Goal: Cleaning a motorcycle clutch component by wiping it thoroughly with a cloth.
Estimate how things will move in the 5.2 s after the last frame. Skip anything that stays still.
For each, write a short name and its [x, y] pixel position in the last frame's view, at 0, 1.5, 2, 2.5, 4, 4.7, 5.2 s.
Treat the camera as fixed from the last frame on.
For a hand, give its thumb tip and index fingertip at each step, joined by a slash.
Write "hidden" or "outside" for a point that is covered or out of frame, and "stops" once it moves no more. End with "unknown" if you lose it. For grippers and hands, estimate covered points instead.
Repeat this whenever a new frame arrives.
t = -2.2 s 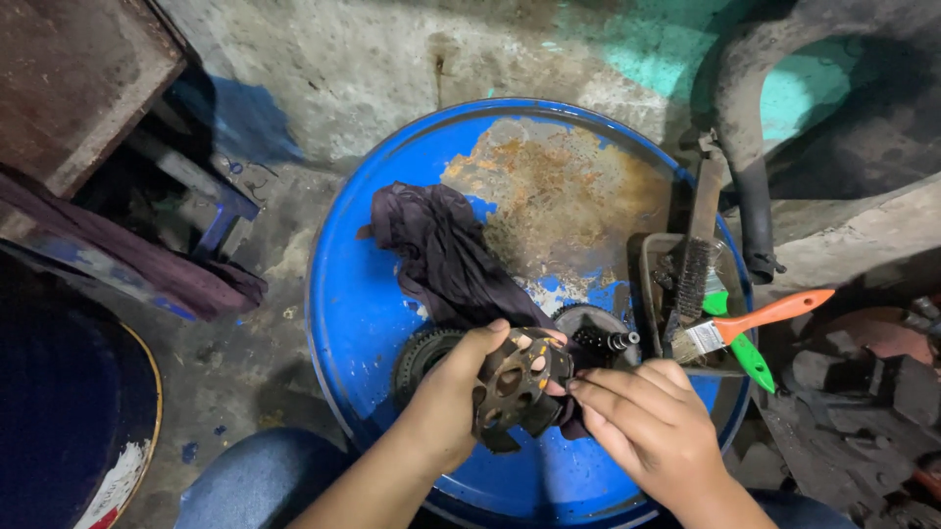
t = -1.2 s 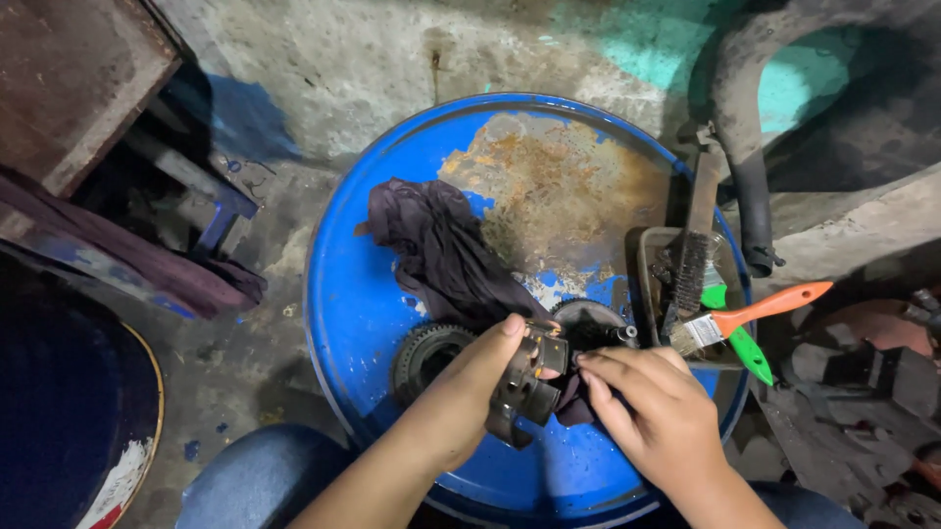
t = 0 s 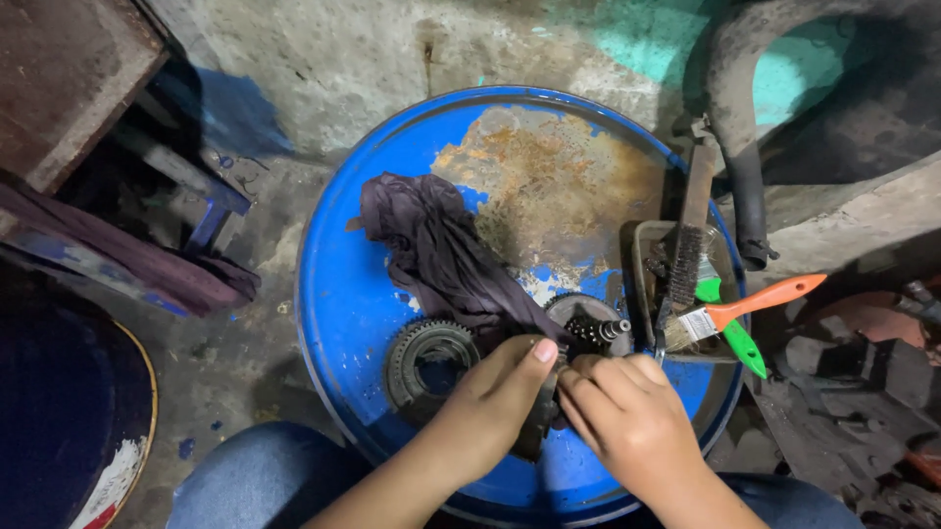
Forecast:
perforated metal clutch housing: [541, 397] [519, 370] [517, 362] [538, 359] [561, 385] [570, 389] [569, 389]
left hand: [545, 347]/[553, 376] [495, 314]/[551, 307] [482, 351]/[540, 295] [521, 373]/[554, 310] [541, 388]/[582, 337] [555, 421]/[585, 337] [560, 426]/[583, 340]
right hand: [559, 390]/[565, 379] [625, 357]/[617, 348] [645, 358]/[645, 353] [604, 381]/[608, 366] [580, 407]/[584, 401] [617, 387]/[618, 379] [612, 387]/[613, 382]

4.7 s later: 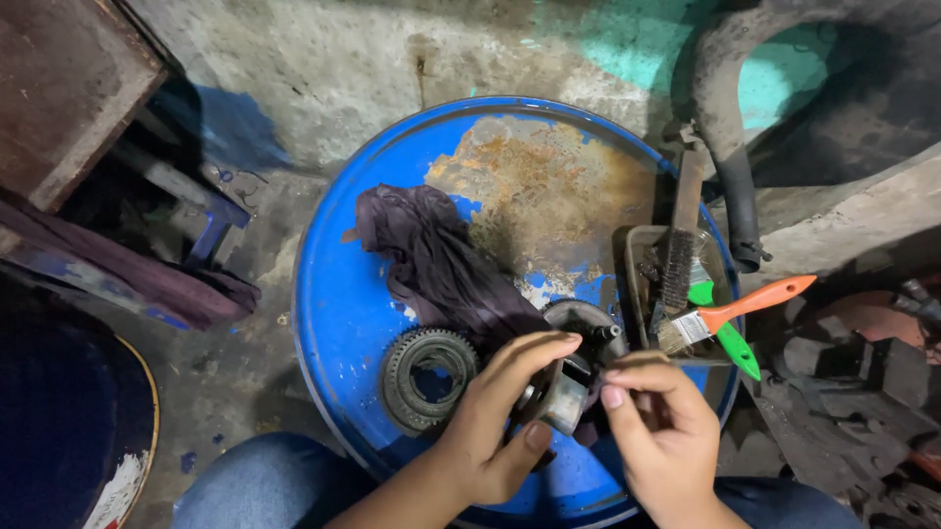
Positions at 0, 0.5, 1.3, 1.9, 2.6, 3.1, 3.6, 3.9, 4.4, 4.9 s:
perforated metal clutch housing: [559, 394] [558, 394] [540, 389] [542, 389] [540, 384] [541, 384] [544, 387] [544, 385] [536, 377] [537, 373]
left hand: [543, 426]/[575, 342] [547, 431]/[572, 345] [536, 403]/[564, 343] [517, 410]/[561, 344] [516, 412]/[555, 338] [522, 406]/[556, 338] [518, 405]/[559, 342] [524, 395]/[561, 340] [523, 365]/[541, 316] [527, 360]/[533, 314]
right hand: [611, 391]/[612, 383] [605, 391]/[606, 387] [570, 420]/[565, 411] [575, 422]/[571, 415] [573, 407]/[570, 403] [572, 408]/[566, 401] [575, 381]/[569, 372] [574, 403]/[565, 393] [563, 421]/[558, 408] [546, 433]/[544, 422]

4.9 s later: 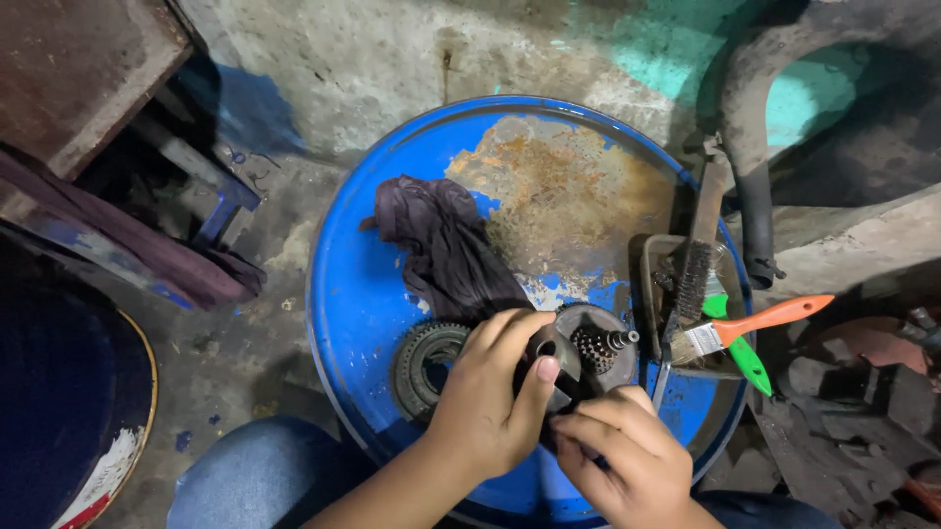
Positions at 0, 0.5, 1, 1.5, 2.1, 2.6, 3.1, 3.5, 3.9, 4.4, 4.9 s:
perforated metal clutch housing: [556, 373] [557, 369] [557, 369] [564, 369] [569, 361] [563, 361] [559, 365] [539, 369] [507, 344] [521, 355] [521, 363]
left hand: [549, 359]/[552, 314] [553, 359]/[558, 316] [551, 364]/[555, 315] [565, 373]/[564, 318] [566, 366]/[560, 311] [567, 371]/[558, 309] [570, 375]/[558, 312] [535, 335]/[552, 305] [465, 312]/[528, 274] [475, 317]/[552, 285] [457, 310]/[557, 301]
right hand: [558, 434]/[557, 423] [579, 414]/[578, 406] [586, 411]/[580, 402] [580, 435]/[578, 423] [579, 444]/[571, 425] [580, 448]/[573, 429] [592, 419]/[588, 410] [618, 401]/[613, 395] [640, 384]/[639, 376] [625, 388]/[618, 380] [610, 409]/[616, 382]

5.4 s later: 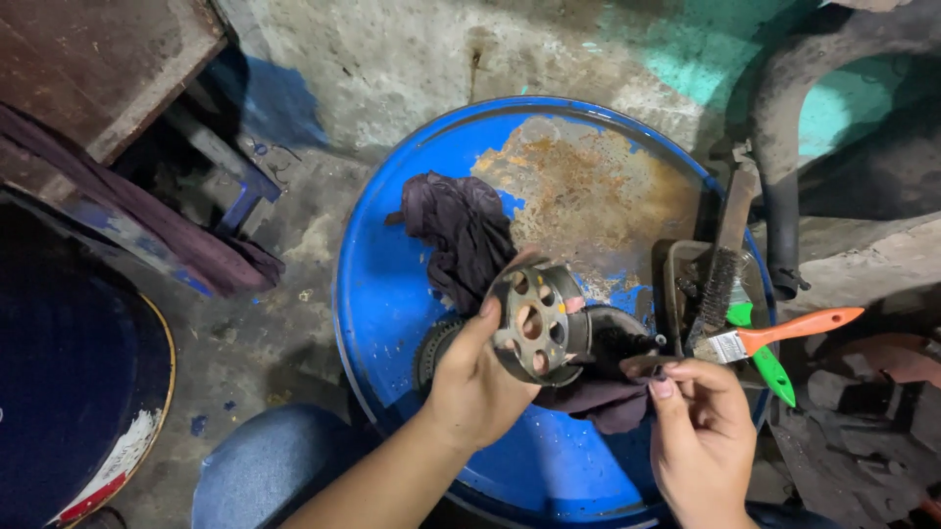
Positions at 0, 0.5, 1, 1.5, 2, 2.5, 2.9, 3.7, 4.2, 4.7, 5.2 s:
perforated metal clutch housing: [538, 323] [549, 339] [553, 342] [556, 347] [556, 348] [563, 352] [567, 355] [559, 369] [593, 393] [589, 393] [591, 405]
dark purple wiping cloth: [470, 253] [474, 257] [471, 254] [475, 257] [478, 258] [482, 258] [483, 259] [484, 264] [491, 266] stops
left hand: [494, 300]/[535, 256] [538, 317]/[559, 266] [576, 336]/[548, 285] [584, 351]/[536, 308] [580, 348]/[543, 311] [593, 359]/[540, 312] [602, 369]/[545, 314] [533, 324]/[595, 311] [591, 375]/[623, 337] [583, 370]/[613, 334] [589, 376]/[623, 347]
right hand: [663, 382]/[668, 376] [682, 377]/[694, 370] [638, 409]/[638, 393] [599, 426]/[598, 417] [602, 435]/[606, 425] [613, 411]/[613, 402] [616, 409]/[619, 402] [656, 387]/[648, 366] [619, 384]/[626, 372] [603, 393]/[604, 371] [611, 390]/[614, 372]

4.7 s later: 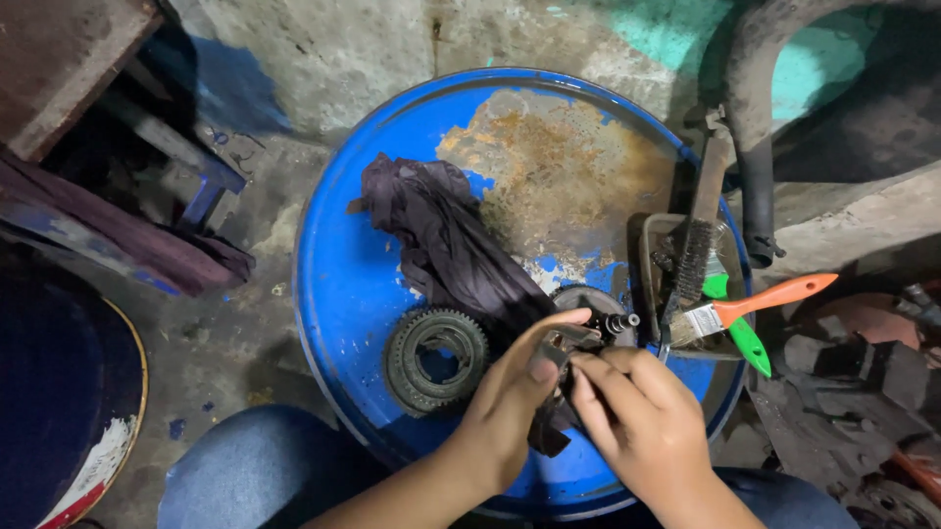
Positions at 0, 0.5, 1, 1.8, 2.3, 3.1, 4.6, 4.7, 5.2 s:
perforated metal clutch housing: [560, 382] [564, 394] [563, 395] [558, 396] [565, 397] [557, 379] [496, 330] [494, 329] [479, 318]
dark purple wiping cloth: [459, 253] [459, 253] [459, 255] [462, 255] [465, 256] [462, 255] [470, 263] [461, 251] [512, 311]
left hand: [550, 361]/[585, 318] [558, 366]/[596, 331] [551, 368]/[598, 332] [553, 365]/[595, 333] [555, 366]/[599, 335] [536, 350]/[588, 315] [480, 313]/[511, 252] [473, 311]/[509, 249] [446, 308]/[488, 236]
right hand: [578, 379]/[578, 356] [586, 375]/[588, 356] [587, 372]/[585, 357] [574, 392]/[571, 373] [592, 370]/[592, 357] [577, 395]/[566, 383] [604, 410]/[615, 394] [619, 432]/[625, 418] [602, 400]/[611, 385]

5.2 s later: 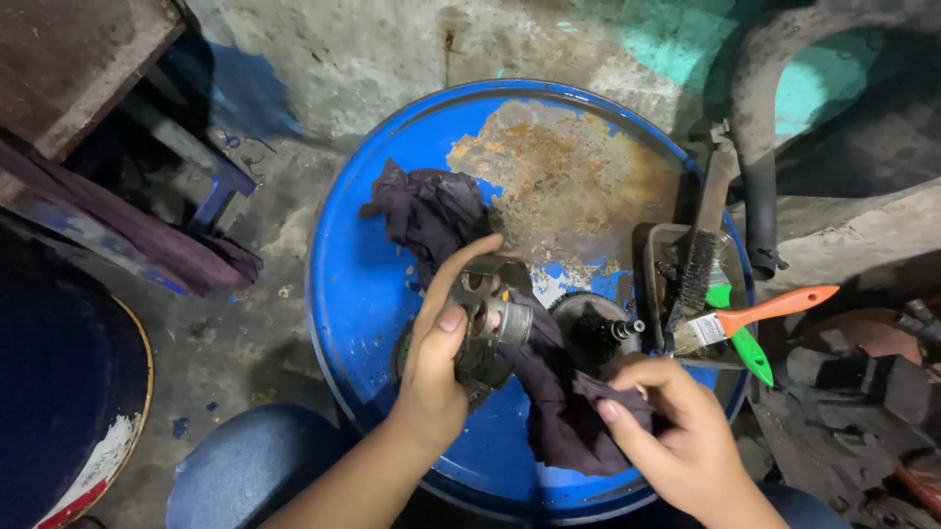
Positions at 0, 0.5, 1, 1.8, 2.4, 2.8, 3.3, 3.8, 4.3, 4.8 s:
perforated metal clutch housing: [493, 320] [516, 336] [504, 328] [500, 324] [499, 320] [497, 320] [495, 320] [490, 317] [505, 326] [544, 344]
dark purple wiping cloth: [522, 316] [477, 269] [529, 320] [535, 330] [534, 329] [531, 328] [540, 326] [533, 354] [469, 269] [477, 279]
left hand: [463, 309]/[501, 242] [504, 319]/[535, 265] [487, 309]/[515, 254] [483, 298]/[512, 246] [484, 296]/[510, 245] [483, 291]/[508, 244] [476, 293]/[504, 241] [466, 292]/[502, 237] [481, 302]/[523, 258] [540, 347]/[567, 287]
right hand: [608, 405]/[617, 391] [587, 413]/[582, 377] [526, 483]/[504, 482] [613, 477]/[601, 473] [670, 472]/[670, 453] [665, 476]/[669, 457] [665, 460]/[650, 444] [626, 360]/[626, 349] [571, 349]/[567, 338] [568, 351]/[569, 334]

